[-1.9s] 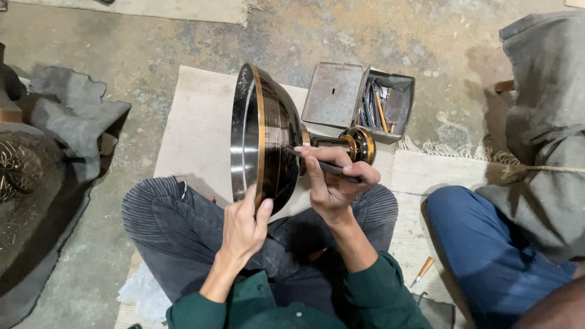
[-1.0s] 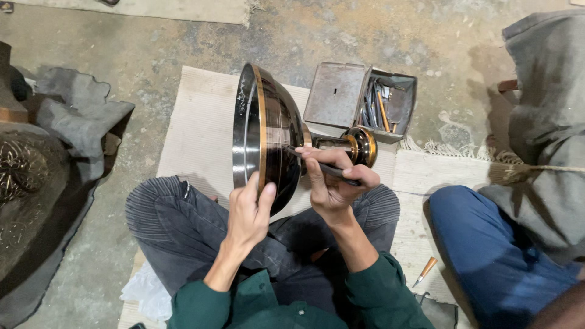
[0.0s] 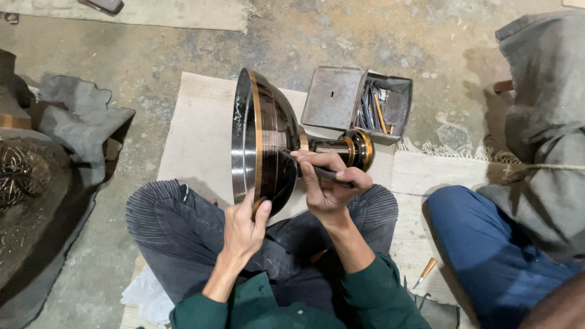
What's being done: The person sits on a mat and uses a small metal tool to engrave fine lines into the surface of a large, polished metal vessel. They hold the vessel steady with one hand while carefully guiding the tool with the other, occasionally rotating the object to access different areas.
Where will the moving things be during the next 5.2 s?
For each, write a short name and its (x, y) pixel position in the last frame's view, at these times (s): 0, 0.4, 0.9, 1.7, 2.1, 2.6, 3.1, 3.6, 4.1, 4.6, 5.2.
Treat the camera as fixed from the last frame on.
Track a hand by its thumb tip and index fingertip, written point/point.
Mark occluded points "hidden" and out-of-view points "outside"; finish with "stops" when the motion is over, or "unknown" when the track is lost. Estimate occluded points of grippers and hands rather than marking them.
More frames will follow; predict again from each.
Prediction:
dark metal divider compass: (321, 172) (320, 174) (321, 170) (320, 176) (320, 176) (324, 164) (324, 115) (323, 109) (323, 136) (325, 147) (325, 157)
left hand: (268, 197)/(265, 189) (266, 181)/(268, 184) (268, 199)/(267, 189) (270, 182)/(271, 177) (265, 188)/(266, 190) (267, 175)/(269, 177) (269, 193)/(266, 190) (270, 193)/(268, 189) (268, 183)/(268, 183) (271, 169)/(270, 169) (269, 187)/(269, 182)
right hand: (303, 163)/(336, 171) (302, 164)/(336, 174) (304, 160)/(336, 170) (305, 167)/(339, 176) (303, 168)/(336, 176) (307, 156)/(339, 160) (310, 110)/(341, 106) (307, 104)/(339, 99) (306, 130)/(339, 131) (308, 141)/(343, 143) (307, 150)/(341, 156)

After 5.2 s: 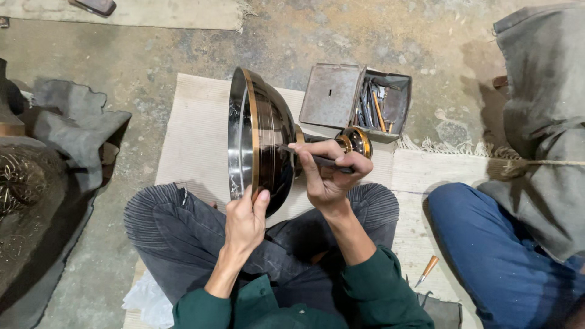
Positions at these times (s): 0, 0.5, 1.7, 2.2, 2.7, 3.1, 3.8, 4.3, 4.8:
dark metal divider compass: (320, 160) (323, 164) (318, 125) (318, 136) (317, 152) (319, 148) (317, 161) (319, 158) (315, 167)
left hand: (265, 191)/(266, 186) (268, 183)/(267, 176) (267, 201)/(264, 199) (266, 196)/(265, 191) (267, 177)/(267, 175) (267, 198)/(265, 187) (267, 174)/(269, 177) (267, 199)/(263, 194) (265, 177)/(263, 177)
right hand: (302, 154)/(336, 158) (307, 157)/(338, 163) (305, 121)/(337, 118) (302, 131)/(335, 129) (302, 146)/(336, 146) (303, 143)/(336, 142) (302, 154)/(333, 156) (302, 152)/(335, 154) (299, 161)/(330, 167)

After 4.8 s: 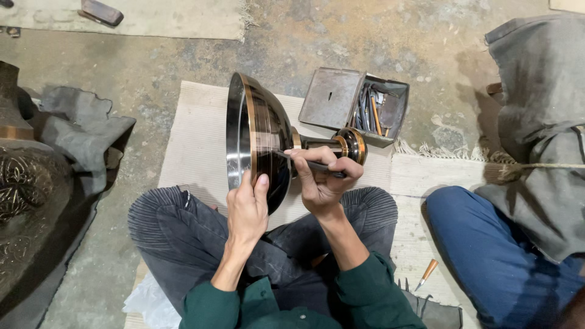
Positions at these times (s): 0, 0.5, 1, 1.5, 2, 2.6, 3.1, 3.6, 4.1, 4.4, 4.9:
dark metal divider compass: (313, 164) (313, 156) (313, 122) (312, 129) (312, 147) (313, 147) (313, 157) (315, 159) stops
left hand: (264, 176)/(262, 177) (261, 197)/(261, 192) (264, 200)/(264, 202) (262, 197)/(262, 199) (261, 182)/(264, 186) (260, 197)/(257, 196) (259, 192)/(259, 195) (262, 192)/(259, 198) (260, 193)/(262, 197) (262, 179)/(265, 187) (262, 195)/(263, 193)
right hand: (297, 160)/(328, 164) (299, 150)/(329, 149) (301, 119)/(330, 114) (299, 124)/(329, 122) (297, 143)/(329, 142) (298, 143)/(329, 141) (298, 153)/(329, 154) (301, 155)/(332, 155) stops

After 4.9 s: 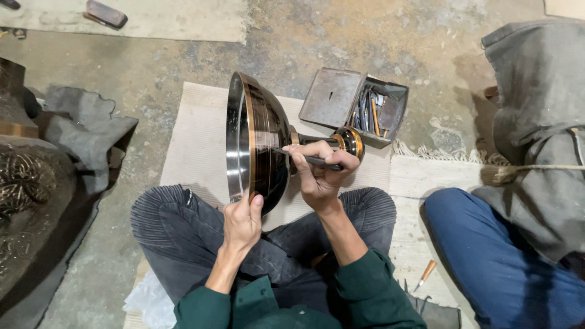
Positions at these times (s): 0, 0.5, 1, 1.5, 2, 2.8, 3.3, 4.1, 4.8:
polished black and gold metal vessel: (271, 143) (270, 143) (272, 143) (272, 143) (271, 147) (268, 145) (271, 147) (275, 145) (272, 166)
dark metal divider compass: (311, 160) (309, 161) (313, 141) (305, 110) (307, 131) (308, 160) (344, 157) (434, 274) (402, 286)
left hand: (260, 194)/(260, 192) (260, 174)/(263, 181) (261, 181)/(263, 188) (262, 183)/(264, 191) (261, 185)/(263, 192) (259, 180)/(262, 184) (261, 183)/(261, 194) (265, 184)/(262, 190) (261, 176)/(259, 184)
right hand: (298, 156)/(327, 157) (297, 156)/(326, 157) (302, 139)/(332, 136) (294, 109)/(322, 101) (295, 128)/(324, 124) (297, 154)/(326, 152) (338, 151)/(369, 151) (422, 266)/(439, 258) (396, 284)/(408, 273)

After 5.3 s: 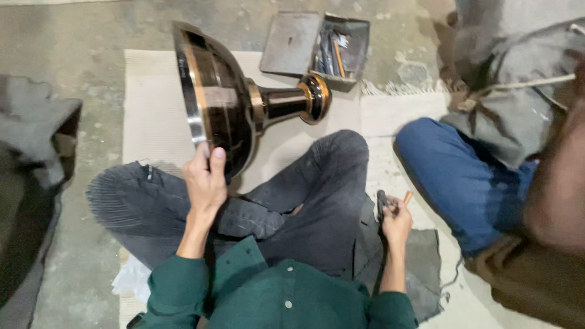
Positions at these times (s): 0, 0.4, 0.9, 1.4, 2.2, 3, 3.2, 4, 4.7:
polished black and gold metal vessel: (235, 103) (231, 112) (235, 109) (220, 111) (223, 93) (228, 93) (227, 92) (227, 94) (228, 98)
dark metal divider compass: (381, 207) (400, 212) (377, 225) stops
orange-handled engraving tool: (407, 199) (407, 199) (407, 199) (390, 197) (243, 77) (260, 82) stops
left hand: (221, 146)/(216, 156) (222, 153)/(220, 153) (222, 156)/(219, 160) (215, 152)/(216, 153) (222, 148)/(222, 141) (225, 146)/(225, 154) (225, 145)/(225, 147) (226, 146)/(226, 152) (228, 155)/(223, 156)
right hand: (386, 209)/(391, 198) (406, 214)/(407, 207) (409, 216)/(411, 215) (386, 202)/(390, 200) (240, 90)/(249, 67) (244, 97)/(253, 81) (244, 98)/(252, 86) (242, 98)/(250, 93) (243, 100)/(251, 97)

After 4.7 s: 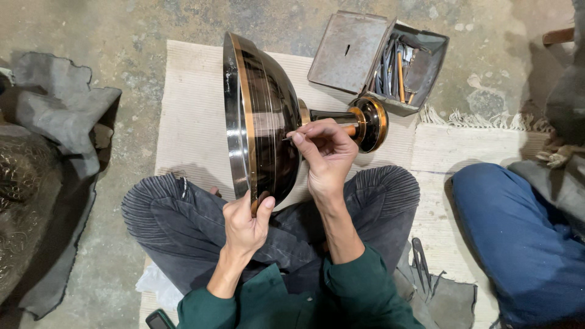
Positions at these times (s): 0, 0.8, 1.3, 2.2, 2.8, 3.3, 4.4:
left hand: (272, 195)/(265, 190) (272, 195)/(266, 189) (272, 185)/(267, 177) (271, 187)/(271, 186) (271, 197)/(266, 199) (270, 190)/(267, 195) (271, 192)/(269, 187)

